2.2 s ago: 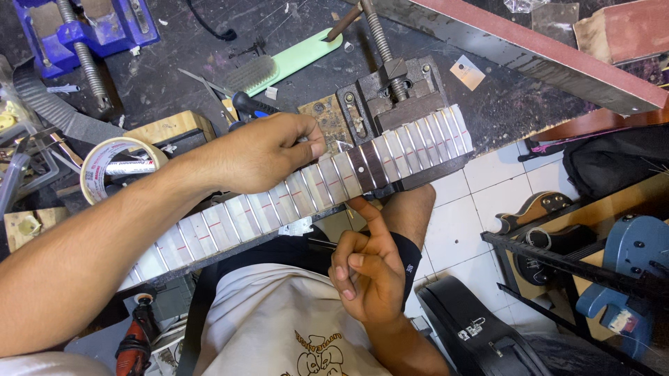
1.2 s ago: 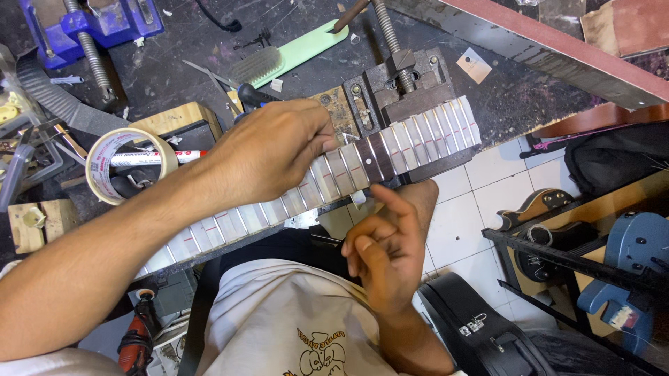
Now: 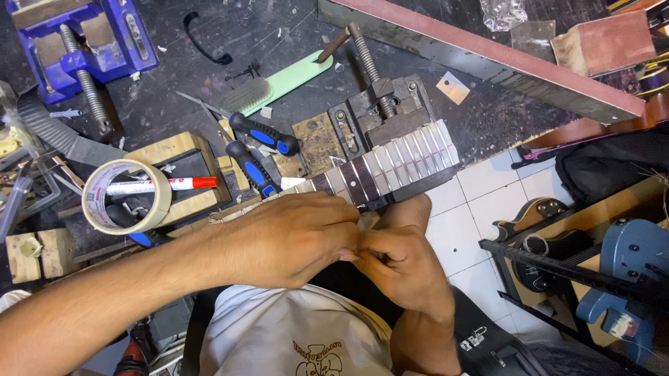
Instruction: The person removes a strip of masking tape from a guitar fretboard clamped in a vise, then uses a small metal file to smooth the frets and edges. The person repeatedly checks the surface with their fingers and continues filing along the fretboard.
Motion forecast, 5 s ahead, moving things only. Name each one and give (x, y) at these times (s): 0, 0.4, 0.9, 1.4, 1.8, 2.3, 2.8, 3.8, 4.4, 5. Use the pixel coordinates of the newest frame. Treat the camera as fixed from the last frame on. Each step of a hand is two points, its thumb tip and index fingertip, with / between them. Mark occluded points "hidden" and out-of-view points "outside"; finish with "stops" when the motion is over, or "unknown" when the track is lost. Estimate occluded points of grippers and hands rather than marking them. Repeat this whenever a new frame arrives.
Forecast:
strip of masking tape: hidden hidden (352, 218) (351, 187) (351, 181) stops
left hand: (352, 255)/(346, 248) (353, 265)/(347, 265) (352, 204)/(346, 212) (345, 162)/(336, 170) (340, 148)/(331, 154) (338, 145)/(332, 154) (337, 146)/(330, 153) (340, 159)/(340, 166) (354, 178)/(361, 184) (360, 188)/(365, 188)
right hand: (347, 253)/(366, 266) (359, 261)/(389, 273) (358, 228)/(347, 218) (360, 215)/(371, 177) (363, 204)/(374, 173) (367, 207)/(382, 174) (365, 207)/(383, 176) (373, 207)/(391, 198) (365, 205)/(383, 190) (373, 208)/(390, 190)

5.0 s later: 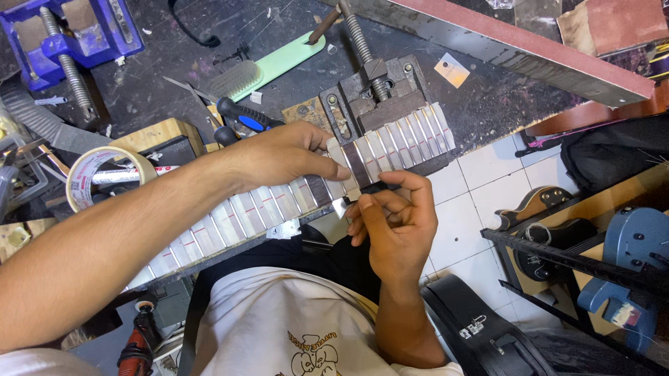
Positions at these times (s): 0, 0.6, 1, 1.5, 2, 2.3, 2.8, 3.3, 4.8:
left hand: (350, 176)/(356, 177) (337, 160)/(339, 160) (333, 145)/(339, 142) (331, 149)/(341, 148) (333, 145)/(337, 148) (331, 162)/(338, 163) (323, 150)/(335, 154) (330, 152)/(341, 152) (348, 192)/(346, 183)
right hand: (365, 197)/(382, 179) (362, 199)/(374, 180) (359, 195)/(371, 176) stops

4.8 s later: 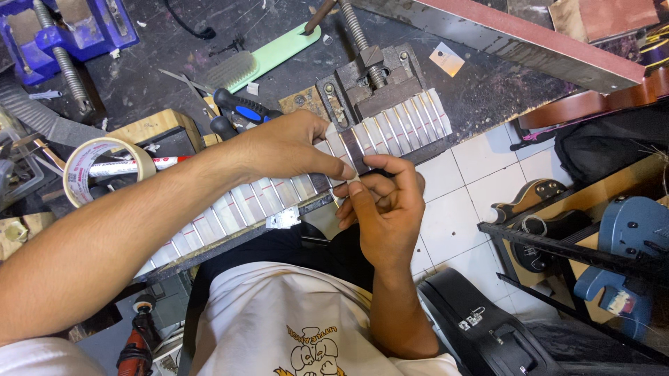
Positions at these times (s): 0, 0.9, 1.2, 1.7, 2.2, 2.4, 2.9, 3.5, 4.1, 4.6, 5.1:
left hand: (350, 178)/(347, 170) (340, 119)/(340, 150) (330, 115)/(328, 144) (335, 112)/(327, 141) (340, 104)/(317, 144) (340, 107)/(315, 144) (338, 100)/(326, 138) (347, 115)/(326, 145) (345, 119)/(322, 142) (338, 122)/(320, 144) (335, 124)/(326, 143)
right hand: (357, 184)/(369, 161) (373, 188)/(378, 143) (428, 167)/(438, 123) (453, 176)/(447, 127) (434, 169)/(409, 124) (457, 170)/(439, 112) (360, 213)/(345, 161) (317, 266)/(281, 226) (362, 200)/(354, 191) (464, 169)/(432, 118) (406, 98)/(367, 46)

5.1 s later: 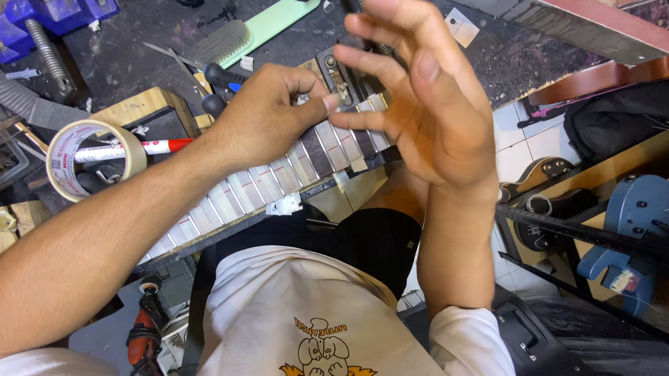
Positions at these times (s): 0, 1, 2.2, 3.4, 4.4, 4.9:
small flat metal blade with angled tip: (341, 180) hidden (380, 225) (361, 133) (368, 165) (375, 144)
right hand: (424, 65)/(375, 6) (427, 184)/(426, 135) (391, 209)/(394, 208) (373, 156)/(375, 138) (410, 191)/(386, 177) (399, 164)/(395, 151)

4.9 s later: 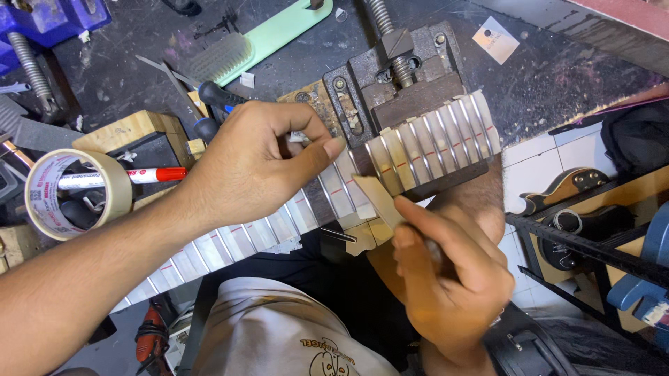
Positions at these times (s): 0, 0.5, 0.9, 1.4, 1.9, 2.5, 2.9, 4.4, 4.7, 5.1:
small flat metal blade with angled tip: (379, 201) (363, 180) (359, 186) (374, 234) (382, 219) (396, 235) (382, 228) (379, 211) (391, 206) (385, 206)
left hand: (339, 140)/(321, 166) (335, 137)/(325, 162) (336, 136)/(326, 163) (335, 138)/(321, 163) (339, 209)/(344, 201) (333, 214)/(348, 207) (336, 223)/(351, 211) (350, 193)/(342, 192) (365, 221)/(355, 194) (354, 194)/(345, 185)
right hand: (407, 225)/(404, 204) (384, 199)/(379, 179) (382, 209)/(369, 191) (414, 257)/(394, 242) (407, 241)/(405, 220) (429, 254)/(419, 238) (407, 249)/(401, 228) (397, 237)/(397, 214) (406, 231)/(407, 208) (403, 233)/(402, 209)

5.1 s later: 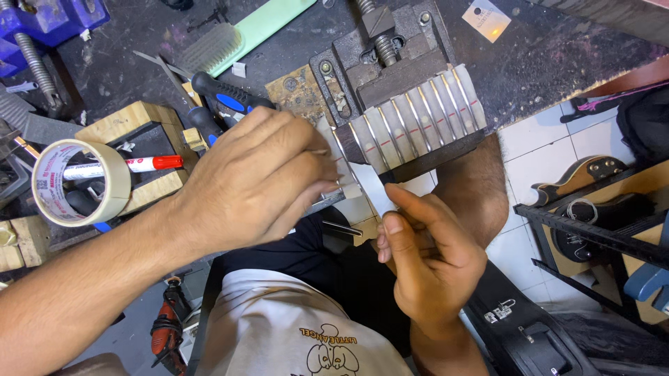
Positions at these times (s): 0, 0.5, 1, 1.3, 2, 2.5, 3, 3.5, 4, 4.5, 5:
small flat metal blade with angled tip: (372, 188) (375, 190) (358, 188) (365, 201) (347, 166) (346, 165) (343, 159) (380, 181) (384, 186) (368, 185) (362, 181)
left hand: (335, 173)/(327, 165) (348, 181)/(333, 176) (327, 168)/(303, 172) (324, 165)/(305, 170) (306, 145)/(288, 155) (291, 127)/(278, 143) (275, 108)/(265, 125) (227, 55)/(239, 74) (266, 54)/(273, 59) (206, 42)/(221, 29) (282, 87)/outside
right hand: (391, 215)/(390, 191) (394, 216)/(393, 192) (379, 213)/(380, 189) (387, 221)/(380, 198) (372, 189)/(367, 165) (373, 185)/(364, 164) (370, 181)/(360, 157) (407, 202)/(399, 178) (410, 209)/(410, 184) (388, 211)/(388, 192) (382, 214)/(387, 194)

